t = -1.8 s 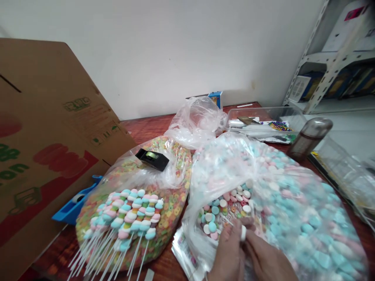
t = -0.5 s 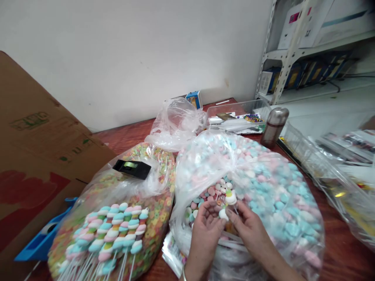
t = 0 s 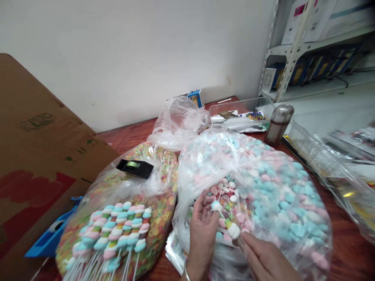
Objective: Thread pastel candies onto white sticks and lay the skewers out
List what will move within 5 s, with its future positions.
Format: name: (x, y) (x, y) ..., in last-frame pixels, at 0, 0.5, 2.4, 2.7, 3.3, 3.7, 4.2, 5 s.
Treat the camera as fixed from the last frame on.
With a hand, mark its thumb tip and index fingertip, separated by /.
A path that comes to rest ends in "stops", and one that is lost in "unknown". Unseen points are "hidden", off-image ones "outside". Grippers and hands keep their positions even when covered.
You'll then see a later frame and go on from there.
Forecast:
pastel marshmallow skewer: (233, 229) (232, 228) (231, 220) (242, 210) (233, 206) (232, 201) (223, 195) (233, 208)
blue and white marshmallow: (216, 206) (220, 210) (226, 214) (237, 207) (229, 204) (228, 198) (228, 201) (227, 205)
left hand: (217, 211)/(206, 193) (224, 213)/(209, 191) (213, 213)/(219, 203) (211, 209)/(217, 208) (211, 207)/(215, 198) (212, 205)/(217, 202) (212, 199)/(211, 198) (215, 198)/(212, 200)
right hand: (240, 245)/(238, 257) (237, 239)/(238, 257) (241, 234)/(235, 231) (254, 227)/(256, 230) (252, 218)/(245, 219) (251, 216)/(243, 214) (238, 207)/(233, 208) (247, 215)/(248, 228)

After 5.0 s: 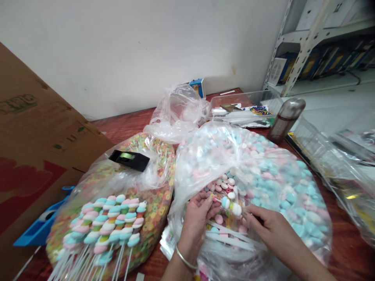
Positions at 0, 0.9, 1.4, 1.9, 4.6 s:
pastel marshmallow skewer: (231, 206) (238, 210) (253, 207) (264, 199) (229, 226)
blue and white marshmallow: (226, 203) (236, 206) (252, 203) (263, 194) hidden
left hand: (214, 196)/(210, 197) (223, 216)/(226, 200) (210, 210)/(214, 203) (220, 232)/(225, 237) (219, 210)/(218, 199)
right hand: (246, 214)/(246, 227) (242, 225)/(233, 221) (258, 224)/(254, 231) (263, 219)/(260, 219) unknown

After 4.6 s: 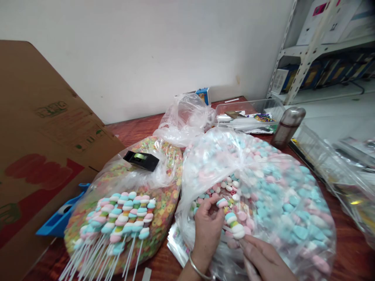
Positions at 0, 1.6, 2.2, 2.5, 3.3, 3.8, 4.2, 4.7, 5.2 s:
pastel marshmallow skewer: (233, 223) (118, 201) (114, 215) stops
pastel marshmallow skewer: hidden hidden hidden (234, 236) (215, 214) (226, 216) (233, 221) (231, 214) (228, 220)
pink and blue marshmallow: (222, 203) (117, 195) hidden hidden hidden hidden hidden hidden hidden
pink and white marshmallow: hidden hidden hidden hidden hidden (209, 210) (222, 214) (221, 212) (216, 209)
left hand: (224, 208)/(223, 198) (130, 196)/(129, 187) (180, 222)/(184, 215) (224, 232)/(226, 230) (206, 214)/(207, 214) (210, 207)/(208, 199) (218, 208)/(225, 209) (227, 217)/(223, 207) (221, 213)/(215, 208)

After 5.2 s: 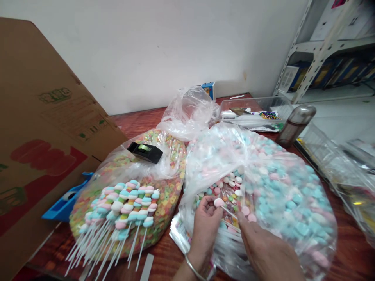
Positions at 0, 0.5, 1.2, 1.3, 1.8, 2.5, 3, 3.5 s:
pastel marshmallow skewer: (230, 212) (231, 217) (241, 209) (237, 209) (231, 204) (239, 212) (238, 210) (246, 220)
pink and white marshmallow: (219, 202) (224, 209) (241, 209) (237, 209) (232, 204) (239, 212) (239, 210) (249, 222)
left hand: (224, 205)/(218, 201) (226, 213)/(226, 206) (214, 206)/(219, 203) (213, 205)/(218, 207) (226, 213)/(230, 213) (228, 209)/(229, 206) (233, 204)/(229, 205) (246, 216)/(244, 216)
right hand: (251, 232)/(235, 212) (250, 237)/(236, 214) (256, 220)/(249, 220) (256, 218)/(247, 218) (243, 209)/(238, 212) (247, 218)/(248, 226) (253, 235)/(243, 216) unknown

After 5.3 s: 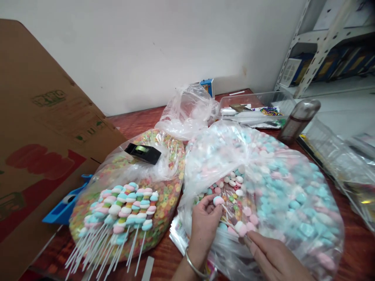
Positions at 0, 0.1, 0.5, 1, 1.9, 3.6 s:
pastel marshmallow skewer: (238, 226) (238, 226) (237, 225) (235, 221) (244, 210) hidden
pink and white marshmallow: (241, 229) (241, 229) (240, 228) (236, 224) (247, 212) hidden
pink and blue marshmallow: (218, 201) (220, 202) (222, 203) (226, 204) (241, 209) hidden
left hand: (225, 204)/(221, 196) (225, 205)/(222, 196) (226, 208)/(225, 197) (227, 211)/(229, 201) (213, 213)/(220, 213) (219, 207)/(222, 202)
right hand: (251, 245)/(244, 254) (250, 244)/(245, 257) (246, 235)/(241, 250) (238, 230)/(237, 248) (249, 220)/(249, 230) unknown

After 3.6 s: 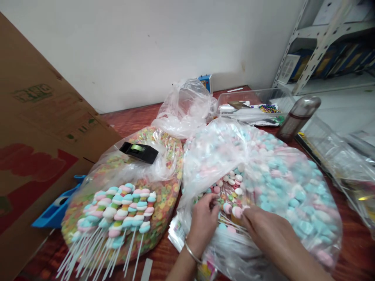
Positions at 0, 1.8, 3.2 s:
pastel marshmallow skewer: hidden (247, 226) (238, 202)
pink and blue marshmallow: hidden (245, 221) (236, 197)
left hand: (217, 207)/(221, 201) (236, 209)/(249, 210) (231, 208)/(234, 201)

